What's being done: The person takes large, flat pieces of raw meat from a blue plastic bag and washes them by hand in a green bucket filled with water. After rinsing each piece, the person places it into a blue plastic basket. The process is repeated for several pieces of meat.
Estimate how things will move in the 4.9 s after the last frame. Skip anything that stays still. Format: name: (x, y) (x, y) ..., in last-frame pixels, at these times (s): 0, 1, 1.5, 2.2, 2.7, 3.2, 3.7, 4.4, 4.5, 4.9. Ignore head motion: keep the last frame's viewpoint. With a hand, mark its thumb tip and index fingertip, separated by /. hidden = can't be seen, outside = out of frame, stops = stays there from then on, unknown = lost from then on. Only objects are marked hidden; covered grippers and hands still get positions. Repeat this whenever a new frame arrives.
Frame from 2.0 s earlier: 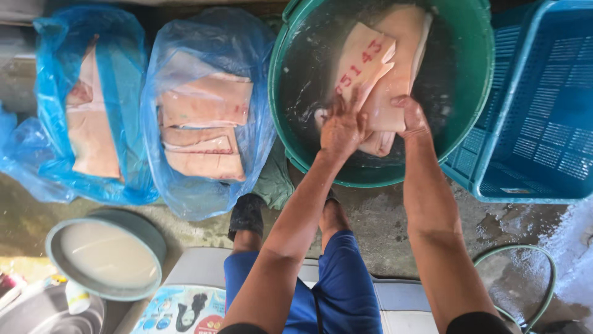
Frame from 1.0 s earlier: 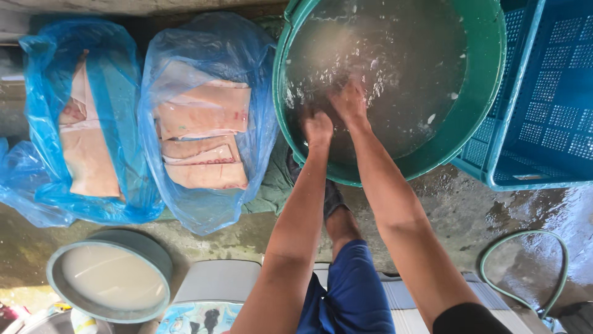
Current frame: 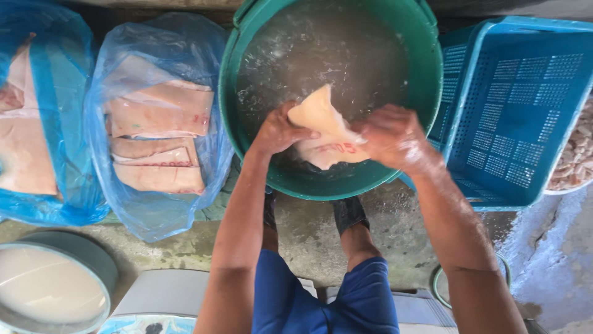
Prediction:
folded pork skin slabs: (326, 130) (314, 102) (304, 102) (312, 102) (303, 96) (313, 96) (361, 105) (409, 127) (341, 122) (322, 99)
left hand: (318, 135)/(306, 103) (294, 107)/(297, 99) (282, 112)/(269, 108) (280, 106)/(301, 104) (271, 115)/(294, 109) (293, 105)/(302, 112) (317, 113)/(321, 110) (299, 104)/(301, 95) (299, 105)/(308, 100) (302, 104)/(308, 104)
right hand: (357, 131)/(366, 126) (357, 78)/(367, 61) (364, 75)/(377, 54) (335, 132)/(352, 116) (304, 117)/(329, 75) (324, 121)/(340, 102) (367, 146)/(374, 118) (447, 156)/(459, 131) (377, 126)/(382, 101) (330, 69)/(332, 71)

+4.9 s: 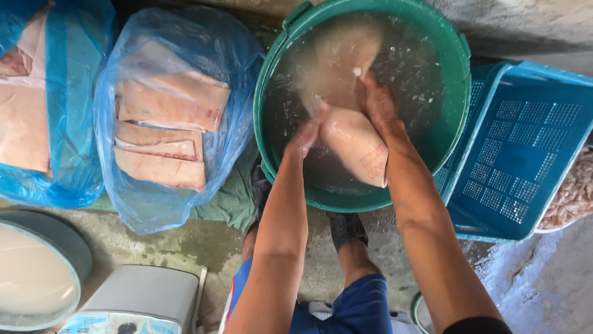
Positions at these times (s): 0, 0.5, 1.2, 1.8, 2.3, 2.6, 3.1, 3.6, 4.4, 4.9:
folded pork skin slabs: (345, 107) (347, 96) (324, 106) (339, 110) (352, 111) (385, 116) (348, 87) (370, 114) (430, 160) outside
left hand: (324, 110)/(327, 110) (329, 110)/(337, 115) (338, 127)/(332, 114) (328, 103)/(322, 109) (327, 130)/(331, 127) (356, 148)/(349, 120) (318, 123)/(312, 115) (360, 148)/(358, 119) (416, 184)/(405, 158) outside
right hand: (360, 79)/(359, 81) (365, 137)/(373, 116) (343, 113)/(348, 111) (351, 132)/(358, 123) (373, 123)/(387, 108) (398, 151)/(424, 138) (347, 127)/(347, 122) (397, 150)/(405, 120) (474, 186)/(487, 157) outside

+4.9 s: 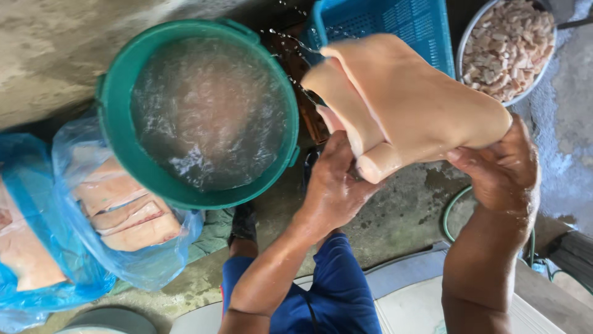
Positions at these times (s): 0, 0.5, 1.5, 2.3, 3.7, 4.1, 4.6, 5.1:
folded pork skin slabs: (398, 104) (417, 125) (371, 55) (350, 71) stops
long pork skin slabs: hidden hidden hidden (218, 84) (238, 110) (247, 104) (233, 113) (222, 148)
left hand: (387, 175)/(374, 135) (415, 135)/(400, 129) (383, 102)/(377, 80) (207, 133)/(187, 124) (224, 126)/(212, 119) (227, 123)/(231, 122) (206, 130)/(218, 123) (142, 187)/(150, 181)
right hand: (452, 150)/(466, 108) (450, 108)/(449, 110) (394, 91)/(400, 83) (242, 116)/(257, 100) (213, 113)/(219, 104) (233, 134)/(238, 114) (226, 123)/(227, 112) (276, 110)/(280, 94)

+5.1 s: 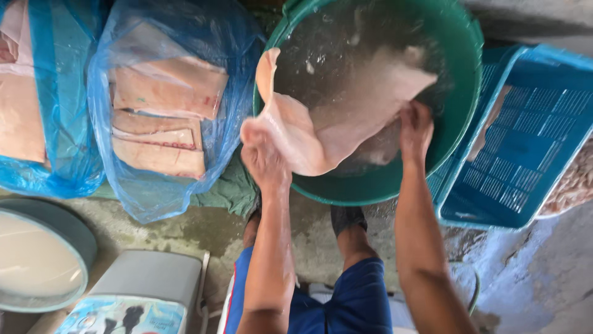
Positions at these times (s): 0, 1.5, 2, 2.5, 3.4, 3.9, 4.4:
long pork skin slabs: (334, 121) (356, 116) (357, 99) (344, 88) (365, 103) (348, 106) (366, 137)
left hand: (266, 128)/(270, 124) (329, 96)/(355, 96) (317, 116)/(305, 103) (325, 131)/(314, 117) (307, 124)/(303, 118) (319, 111)/(311, 109) (340, 119)/(330, 109)
right hand: (395, 110)/(407, 97) (360, 137)/(365, 110) (390, 93)/(419, 79) (296, 56)/(323, 37) (382, 138)/(393, 121) (328, 107)/(347, 86) (363, 125)/(368, 118)

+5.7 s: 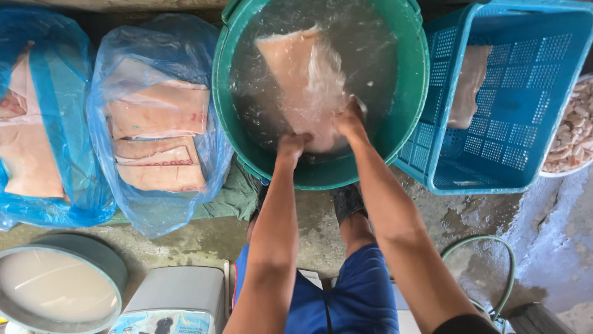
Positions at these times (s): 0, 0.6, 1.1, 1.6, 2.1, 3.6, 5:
long pork skin slabs: (306, 88) (479, 112) outside (576, 122) (478, 79) hidden (443, 78)
left hand: (313, 135)/(307, 131) (447, 171)/(430, 154) outside (556, 131)/(538, 126) (460, 145)/(442, 120) (295, 104)/(291, 107) (301, 85)/(310, 85)
right hand: (325, 113)/(338, 96) (528, 140)/(559, 98) outside outside (481, 130)/(490, 118) (327, 114)/(335, 93) (329, 82)/(337, 65)

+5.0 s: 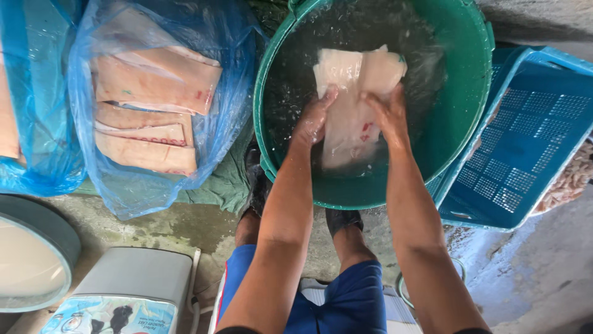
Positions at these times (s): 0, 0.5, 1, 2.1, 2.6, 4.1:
pork skin slab stamped 5345: (354, 104) (340, 114) (353, 123) (340, 88) (327, 69) (314, 93)
left hand: (331, 90)/(337, 91) (330, 94)/(324, 94) (327, 88)/(344, 97) (325, 101)/(325, 91) (309, 103)/(307, 99) (285, 100)/(288, 101)
right hand: (366, 97)/(378, 81) (356, 121)/(360, 104) (369, 139)/(365, 121) (381, 67)/(374, 61) (332, 91)/(339, 90) (383, 82)/(381, 74)

